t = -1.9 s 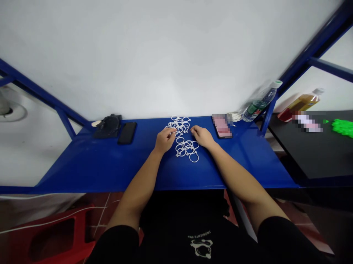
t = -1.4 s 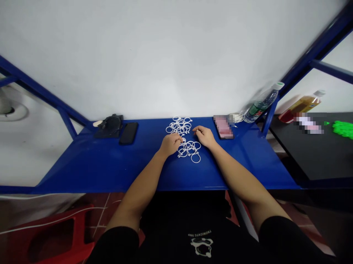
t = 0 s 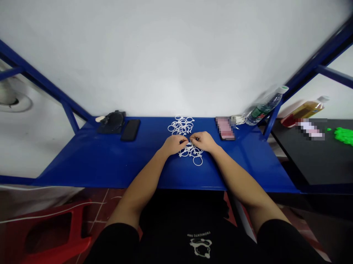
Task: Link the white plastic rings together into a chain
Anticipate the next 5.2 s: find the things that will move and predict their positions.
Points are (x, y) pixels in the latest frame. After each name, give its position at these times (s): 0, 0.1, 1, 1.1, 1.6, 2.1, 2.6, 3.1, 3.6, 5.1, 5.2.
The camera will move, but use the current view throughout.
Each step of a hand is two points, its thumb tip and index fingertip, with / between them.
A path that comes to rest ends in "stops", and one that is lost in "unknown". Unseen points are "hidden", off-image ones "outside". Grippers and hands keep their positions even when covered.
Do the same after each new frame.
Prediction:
white plastic ring: hidden hidden hidden hidden (172, 128) (173, 128) (173, 128) (177, 132) (184, 138) (187, 137) (187, 137)
left hand: (186, 141)/(187, 142) (186, 140)/(187, 142) (176, 136)/(176, 128) (176, 137)/(175, 128) (175, 130)/(173, 128) (173, 127)/(174, 126) (172, 128)/(175, 126) (173, 133)/(178, 133) (181, 138)/(187, 137) (181, 134)/(181, 133) (180, 132)/(180, 132)
right hand: (192, 140)/(190, 142) (193, 136)/(190, 138) (195, 135)/(192, 133) (194, 135)/(193, 135) (200, 128)/(196, 125) (198, 130)/(194, 129) (198, 131)/(195, 131) (201, 132)/(197, 134) (199, 132)/(193, 130) (195, 131)/(191, 128) (196, 129)/(193, 127)

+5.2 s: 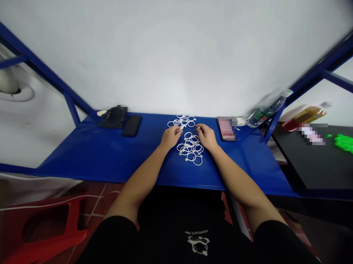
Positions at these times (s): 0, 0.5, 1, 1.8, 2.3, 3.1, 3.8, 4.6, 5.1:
white plastic ring: (199, 129) (199, 129) (198, 130) (195, 133) (193, 134) (205, 125) (207, 126) (195, 133) hidden
white plastic ring: (180, 128) (174, 127) (172, 127) (173, 128) (179, 130) (169, 122) stops
left hand: (182, 131)/(181, 131) (177, 126)/(174, 124) (179, 126)/(177, 123) (179, 129)/(178, 128) (186, 131)/(184, 132) (175, 121)/(171, 126) (174, 120)/(173, 123) (176, 125)/(176, 124) (175, 122)/(178, 125)
right hand: (198, 128)/(194, 126) (198, 129)/(194, 126) (199, 129)/(194, 128) (197, 136)/(192, 131) (189, 136)/(189, 131) (206, 121)/(208, 121) (208, 124)/(206, 124) (199, 135)/(192, 133) (197, 124)/(191, 120)

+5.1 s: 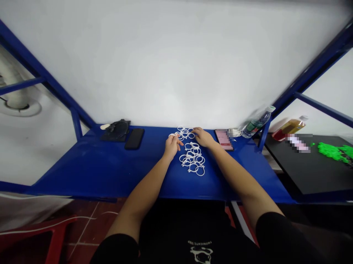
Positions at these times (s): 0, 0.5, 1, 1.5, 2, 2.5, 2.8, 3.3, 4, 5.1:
white plastic ring: (173, 136) (180, 137) (179, 138) (177, 139) (180, 137) (180, 137) (180, 138) (182, 140) (185, 143) (187, 144)
white plastic ring: (191, 136) (197, 137) (196, 138) (197, 138) (197, 137) (197, 138) (197, 138) (197, 139) (198, 141) hidden
left hand: (177, 134)/(180, 137) (183, 140)/(184, 145) (182, 140)/(182, 144) (182, 141)/(183, 139) (182, 140)/(184, 139) (183, 141)/(184, 137) (182, 141)/(184, 137) (184, 142)/(186, 141) (186, 145)/(188, 144) (187, 145)/(189, 143)
right hand: (197, 136)/(191, 132) (201, 143)/(198, 141) (203, 139)/(199, 138) (202, 139)/(200, 136) (204, 141)/(200, 141) (207, 141)/(202, 140) (202, 142)/(199, 144) (200, 143)/(197, 141) (203, 146)/(196, 144) (202, 144)/(198, 143)

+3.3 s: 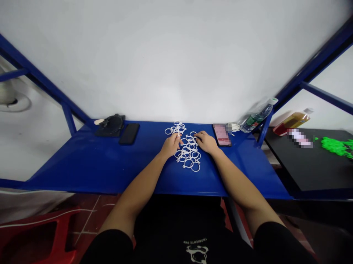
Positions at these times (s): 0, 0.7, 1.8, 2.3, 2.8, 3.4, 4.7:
white plastic ring: (178, 136) (181, 138) (183, 139) (183, 139) (184, 140) (184, 140) hidden
white plastic ring: hidden hidden hidden hidden hidden (172, 133) (161, 130)
left hand: (179, 137)/(182, 136) (182, 140)/(184, 139) (182, 141)/(185, 139) (181, 140)/(184, 136) (179, 141)/(182, 141) (176, 139)/(178, 134) (155, 123)/(159, 127)
right hand: (196, 138)/(194, 136) (200, 141)/(192, 139) (199, 139)/(195, 138) (198, 139)/(195, 138) (199, 138)/(196, 138) (202, 137)/(198, 141) (189, 128)/(188, 127)

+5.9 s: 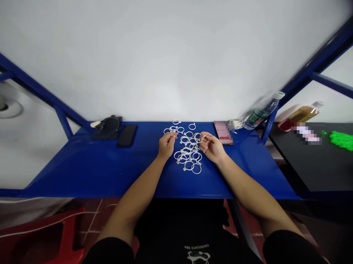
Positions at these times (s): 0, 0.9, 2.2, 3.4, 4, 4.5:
white plastic ring: (167, 131) (167, 131) hidden (170, 137) (169, 136) (166, 139)
white plastic ring: (192, 127) (192, 127) (194, 128) (199, 140) (202, 143) (198, 143)
left hand: (175, 136)/(178, 134) (174, 140)/(179, 141) (172, 136)/(173, 136) (168, 133)/(168, 132) (166, 134)/(167, 133) (164, 135)/(165, 135)
right hand: (205, 137)/(202, 135) (203, 140)/(203, 136) (194, 127)/(196, 127) (203, 138)/(200, 135) (205, 144)/(201, 144) (201, 144)/(193, 143)

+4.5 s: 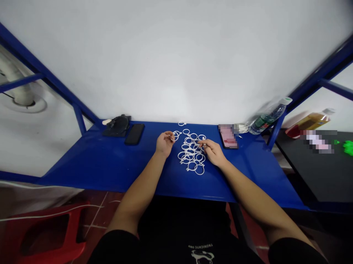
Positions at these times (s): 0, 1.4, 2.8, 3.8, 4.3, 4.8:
white plastic ring: (171, 139) (188, 142) (197, 139) (190, 140) (188, 136) (195, 141)
white plastic ring: (202, 144) (205, 138) (203, 139) (209, 139) (211, 139) (203, 140)
left hand: (169, 134)/(170, 134) (190, 145)/(191, 139) (198, 141)/(201, 140) (192, 140)/(193, 140) (185, 140)/(189, 140) (190, 144)/(195, 142)
right hand: (205, 146)/(197, 144) (207, 146)/(202, 135) (201, 143)/(202, 136) (212, 137)/(207, 134) (213, 140)/(208, 139) (205, 146)/(202, 138)

